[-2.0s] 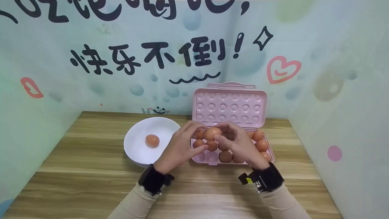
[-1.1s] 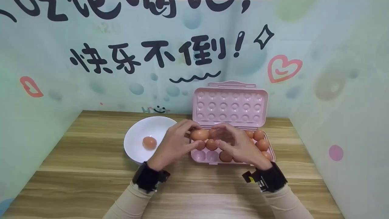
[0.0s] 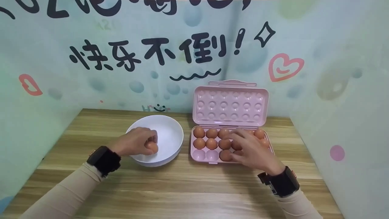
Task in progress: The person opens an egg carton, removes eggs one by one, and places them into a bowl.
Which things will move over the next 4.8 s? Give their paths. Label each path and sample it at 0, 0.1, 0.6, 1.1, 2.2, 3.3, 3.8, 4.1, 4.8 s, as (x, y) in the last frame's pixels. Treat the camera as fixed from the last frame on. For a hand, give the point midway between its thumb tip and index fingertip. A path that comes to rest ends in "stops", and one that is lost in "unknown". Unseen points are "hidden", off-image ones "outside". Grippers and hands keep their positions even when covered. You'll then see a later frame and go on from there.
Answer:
brown egg: (151, 147) (150, 149) (145, 151) (147, 150) (145, 145) stops
brown egg: (226, 155) (226, 155) (226, 155) (226, 155) (226, 155) (225, 154) (225, 143) (225, 135) (218, 139)
left hand: (151, 143) (151, 145) (145, 146) (146, 144) (198, 135) (204, 141) (205, 136) (210, 132) (217, 136)
right hand: (224, 143) (224, 143) (224, 144) (225, 144) (223, 146) (222, 153) (224, 138) (225, 130) (220, 133)

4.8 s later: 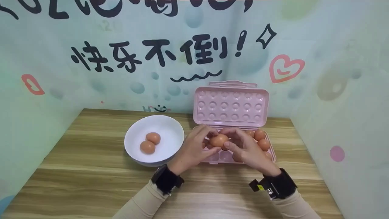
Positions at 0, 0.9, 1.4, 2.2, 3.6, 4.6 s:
brown egg: (219, 141) (191, 134) (164, 139) (157, 152) hidden (163, 152)
left hand: (218, 137) (191, 131) (164, 135) (157, 146) (179, 135) (212, 146)
right hand: (221, 134) (230, 137) (234, 140) (233, 142) (234, 144) (236, 149)

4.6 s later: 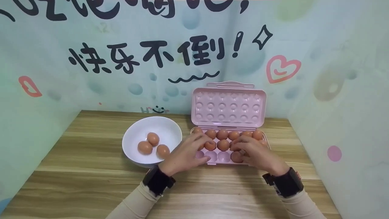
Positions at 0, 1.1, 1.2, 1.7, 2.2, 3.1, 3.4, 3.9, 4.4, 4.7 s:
brown egg: (237, 156) (236, 154) (235, 147) (230, 140) (224, 145) (196, 136) (170, 137) (147, 153) (145, 157) (144, 158)
left hand: (210, 147) (209, 145) (210, 144) (214, 140) (223, 142) (197, 132) (171, 133) (148, 148) (145, 151) (146, 152)
right hand: (234, 150) (234, 147) (234, 143) (229, 136) (226, 140) (230, 139) (238, 141) (245, 145) stops

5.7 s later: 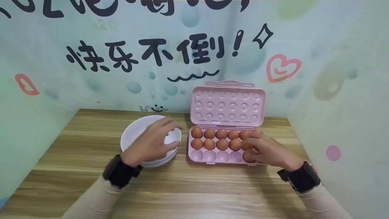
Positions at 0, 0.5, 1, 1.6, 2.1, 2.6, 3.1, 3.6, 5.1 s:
brown egg: (249, 156) (249, 156) (246, 151) (242, 144) (228, 134) (222, 144) (214, 145) (182, 134) (161, 144)
left hand: (180, 133) (207, 142) (211, 148) (211, 141) (213, 136) (217, 140) (214, 140) (184, 130) (163, 139)

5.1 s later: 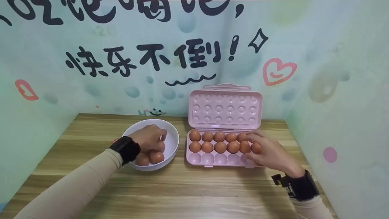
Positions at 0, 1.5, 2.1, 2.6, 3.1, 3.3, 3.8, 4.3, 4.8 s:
brown egg: (259, 159) (259, 159) (259, 160) (259, 160) (259, 154) (251, 148) (221, 144) (212, 147) (207, 146)
left hand: (161, 141) (197, 139) (208, 150) (206, 150) (206, 148) (206, 145) (210, 139) (212, 143) (207, 142)
right hand: (242, 143) (255, 151) (257, 153) (259, 154) (256, 150) (249, 144) (222, 135) (214, 140) (214, 141)

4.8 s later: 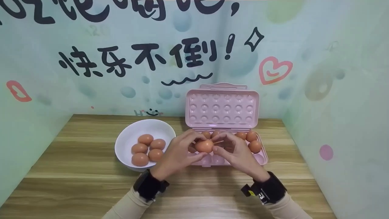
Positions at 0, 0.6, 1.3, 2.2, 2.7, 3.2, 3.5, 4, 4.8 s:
brown egg: (204, 146) (154, 141) (131, 150) (131, 157) stops
left hand: (204, 141) (156, 137) (132, 145) (141, 143) (151, 137) (169, 137) (173, 141) stops
right hand: (212, 140) (223, 139) (226, 142) (224, 142) (210, 139) (196, 139) (191, 142) (187, 148) (190, 139)

